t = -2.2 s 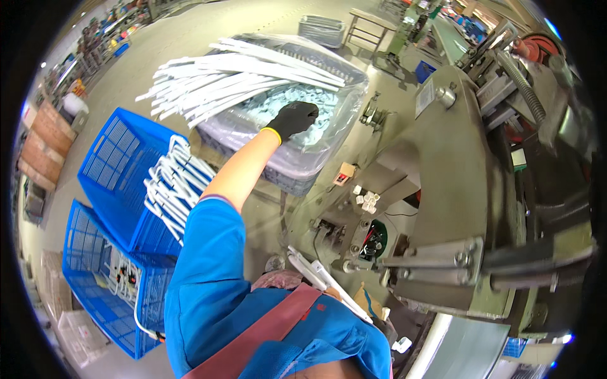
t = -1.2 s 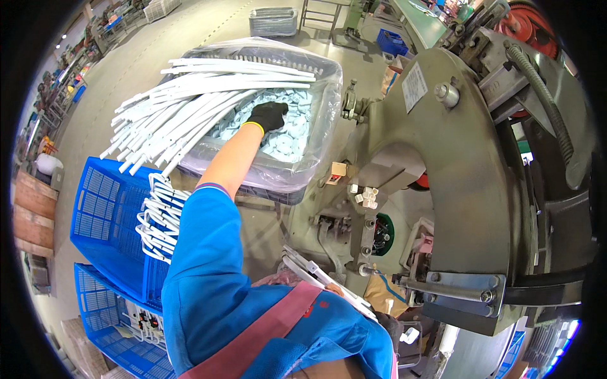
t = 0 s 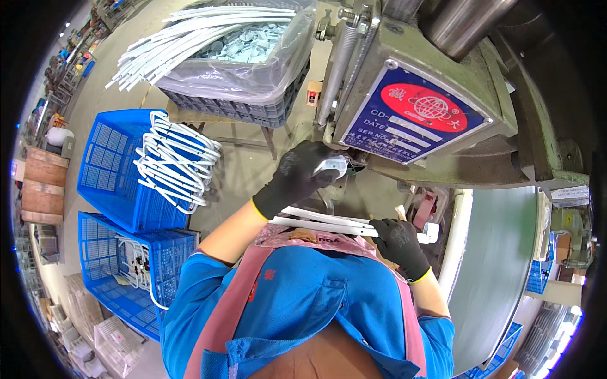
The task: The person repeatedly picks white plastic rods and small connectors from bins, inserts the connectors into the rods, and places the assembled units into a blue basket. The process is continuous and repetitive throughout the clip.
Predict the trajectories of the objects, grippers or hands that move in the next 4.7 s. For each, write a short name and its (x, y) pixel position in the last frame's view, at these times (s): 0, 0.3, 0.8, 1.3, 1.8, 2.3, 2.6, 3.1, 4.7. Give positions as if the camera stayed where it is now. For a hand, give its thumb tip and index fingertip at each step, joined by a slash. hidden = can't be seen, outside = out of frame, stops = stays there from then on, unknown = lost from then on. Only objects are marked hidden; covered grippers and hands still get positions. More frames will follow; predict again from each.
white folding tube frame: (337, 224) (341, 218) (304, 180) (301, 165) (303, 165) (306, 164) (308, 164) (309, 161) (314, 160)
left hand: (336, 176)/(337, 152) (336, 178)/(344, 156) (252, 160)/(253, 152) (251, 137)/(253, 130) (254, 135)/(255, 128) (252, 137)/(252, 126) (259, 146)/(245, 129) (310, 245)/(318, 230) (266, 114)/(267, 124)
right hand: (376, 238)/(374, 225) (371, 234)/(372, 217) (367, 202)/(356, 174) (365, 192)/(359, 174) (373, 183)/(370, 169) (385, 182)/(381, 171) (368, 190)/(370, 173) (348, 191)/(356, 163) (353, 184)/(366, 168)

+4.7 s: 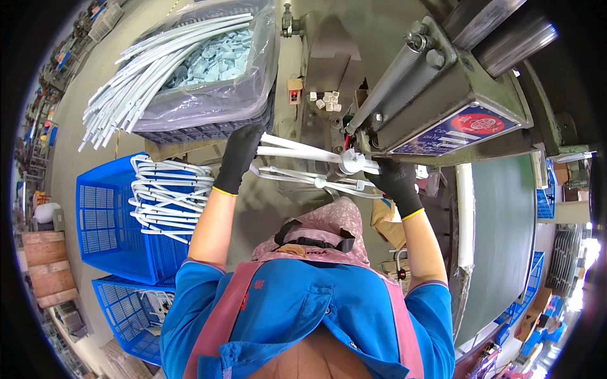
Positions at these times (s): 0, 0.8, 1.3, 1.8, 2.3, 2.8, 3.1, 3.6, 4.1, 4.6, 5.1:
white folding tube frame: (321, 159) (332, 161) (375, 205) (379, 198) (376, 200) (369, 195) (371, 197) (373, 192) (382, 190) (396, 194) (383, 197)
round white plastic connector: (352, 161) (366, 166) (404, 233) (410, 226) (411, 228) (410, 226) (411, 229) (411, 216) (411, 201) (412, 199) (402, 197)
long white curved rod: hidden hidden hidden hidden hidden hidden (165, 83) (158, 142) (342, 258) (408, 171) (407, 189)
left hand: (258, 127)/(262, 137) (253, 126)/(258, 126) (342, 154)/(341, 155) (348, 150)/(349, 151) (345, 150)/(343, 161) (264, 122)/(263, 117) (151, 110)/(149, 107) (151, 228)/(152, 225) (258, 282)/(253, 275) (317, 194)/(318, 179) (315, 215)/(316, 200)
right hand: (364, 171)/(372, 153) (381, 181)/(390, 170) (398, 245)/(405, 233) (404, 237)/(413, 225) (407, 242)/(414, 231) (404, 237)/(409, 224) (404, 236)/(411, 225) (407, 228)/(411, 214) (410, 219)/(422, 189) (467, 206)/(468, 195) (457, 190)/(453, 188)

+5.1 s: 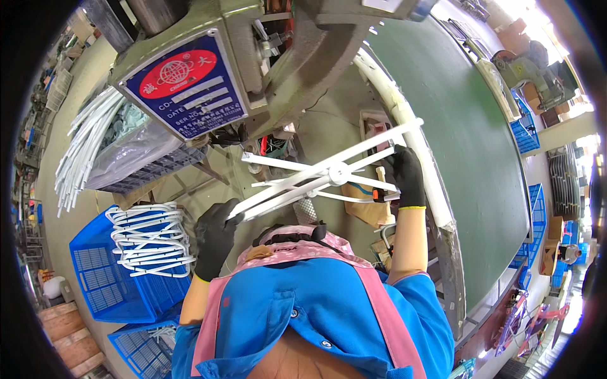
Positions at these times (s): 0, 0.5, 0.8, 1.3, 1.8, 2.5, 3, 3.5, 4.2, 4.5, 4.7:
white folding tube frame: (318, 180) (318, 179) (320, 180) (320, 183) (320, 184) (317, 185) (317, 190) (313, 194) (309, 195) (305, 190) (301, 179)
round white plastic connector: (339, 173) (343, 172) (342, 174) (341, 177) (342, 180) (353, 179) (344, 182) (342, 187) (339, 195) (337, 198) (339, 193)
long white curved rod: (327, 163) (308, 167) (307, 167) (306, 169) (304, 173) (306, 173) (322, 166) (349, 155) (297, 159) (310, 165) (313, 169)
left hand: (239, 217)/(235, 203) (216, 215)/(216, 199) (213, 209)/(214, 194) (209, 206)/(211, 188) (211, 212)/(212, 195) (235, 209)/(235, 191) (255, 183)/(253, 165) (259, 161)/(255, 142) (250, 168)/(246, 143) (237, 167)/(237, 144) (234, 162)/(238, 138)
right hand: (398, 146)/(393, 146) (400, 140)/(395, 133) (401, 142)/(395, 136) (403, 145)/(395, 138) (403, 148)/(393, 142) (410, 149)/(398, 143) (402, 146)/(412, 140) (286, 158)/(273, 144) (303, 191)/(297, 146) (346, 194)/(342, 164) (353, 193)/(345, 170)

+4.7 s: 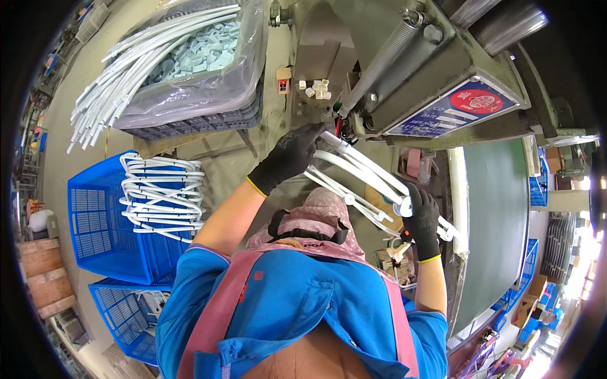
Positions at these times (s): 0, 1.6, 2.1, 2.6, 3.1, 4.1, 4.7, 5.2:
white folding tube frame: (372, 182) (565, 213) (474, 351) hidden hidden hidden hidden hidden
long white curved rod: (387, 177) (510, 147) hidden hidden hidden hidden hidden hidden
white U-shaped tube with black and orange clip: hidden hidden (201, 339) (201, 339) (202, 317) (183, 333) (187, 359) (216, 320)
white U-shaped tube with end brackets: hidden hidden hidden hidden hidden (156, 228) (168, 246) (285, 285)
left hand: (312, 145)/(327, 124) (476, 241)/(498, 224) outside (196, 357)/(186, 356) (223, 325)/(222, 332) (213, 346)/(217, 344) (220, 368)/(221, 366) (221, 358)/(206, 346)
right hand: (407, 207)/(409, 185) (539, 179)/(543, 162) (362, 207)/(354, 194) (260, 259)/(250, 251) (204, 243)/(203, 237) (171, 236)/(177, 229) (211, 233)/(217, 228) (340, 245)/(348, 245)

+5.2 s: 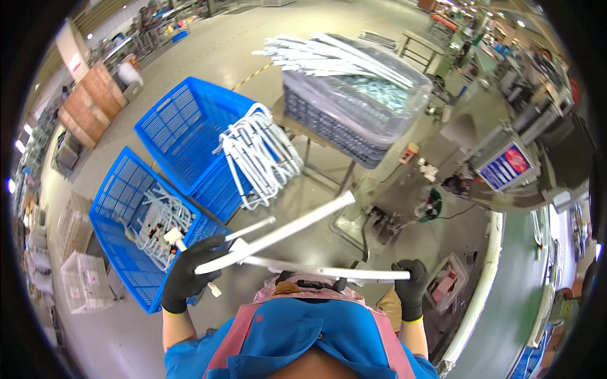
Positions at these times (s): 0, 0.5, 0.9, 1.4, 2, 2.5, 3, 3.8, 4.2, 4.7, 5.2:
white U-shaped tube with black and orange clip: (270, 237) (424, 257) (411, 209) (384, 191) (385, 196) (395, 203) (407, 250) (411, 241) (416, 228) (413, 193) (415, 184)
white U-shaped tube with end brackets: (327, 272) (397, 288) (407, 248) (372, 215) (371, 212) (377, 217) (393, 266) (396, 260) (393, 245) (393, 215) (396, 211)
round white plastic connector: hidden hidden hidden hidden hidden (414, 124) (437, 201) (432, 204) stops
round white plastic connector: hidden hidden hidden hidden hidden (398, 131) (400, 155) (400, 198) hidden hidden hidden
left hand: (220, 275)/(224, 252) (368, 261)/(373, 259) (380, 201)/(384, 206) (379, 98)/(375, 97) (381, 112)/(384, 101) (414, 129)/(420, 128) (440, 212)/(445, 200) (417, 198)/(418, 192) (425, 217)/(426, 206) (379, 184)/(380, 182) (388, 176)/(385, 172)
right hand: (394, 266)/(401, 268) (427, 293)/(434, 290) (433, 258)/(435, 254) (404, 247)/(406, 242) (399, 249)/(402, 243) (410, 252)/(410, 247) (427, 291)/(425, 284) (430, 280)/(429, 276) (430, 260)/(431, 258) (438, 236)/(436, 228) (439, 232)/(441, 224)

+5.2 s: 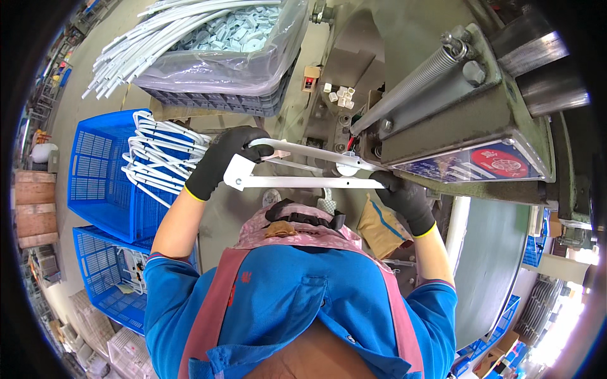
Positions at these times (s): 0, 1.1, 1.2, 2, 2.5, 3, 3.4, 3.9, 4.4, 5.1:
white U-shaped tube with black and orange clip: (308, 152) (300, 159) (295, 152) (306, 153) (309, 153) (309, 155) (310, 155) (286, 152) (284, 154) (276, 156)
white U-shaped tube with end brackets: (305, 182) (308, 157) (310, 152) (329, 143) (340, 141) (344, 139) (340, 142) (336, 142) (360, 183) (362, 185)
round white plastic connector: hidden hidden hidden hidden hidden (252, 182) (316, 242) (318, 180) (350, 160) (354, 163)
left hand: (268, 154)/(266, 145) (261, 151)/(265, 143) (260, 151)/(266, 143) (263, 152)/(267, 143) (259, 151)/(267, 142) (263, 173)/(270, 161) (320, 251)/(331, 235) (303, 175)/(325, 158) (360, 176)/(359, 135) (355, 183)/(362, 138)
right hand: (375, 187)/(373, 177) (372, 195)/(373, 177) (373, 192)/(374, 175) (381, 184)/(383, 168) (378, 200)/(381, 172) (361, 209)/(368, 184) (361, 204)/(366, 178) (361, 198)/(362, 172) (360, 203)/(361, 175) (364, 207)/(370, 188)

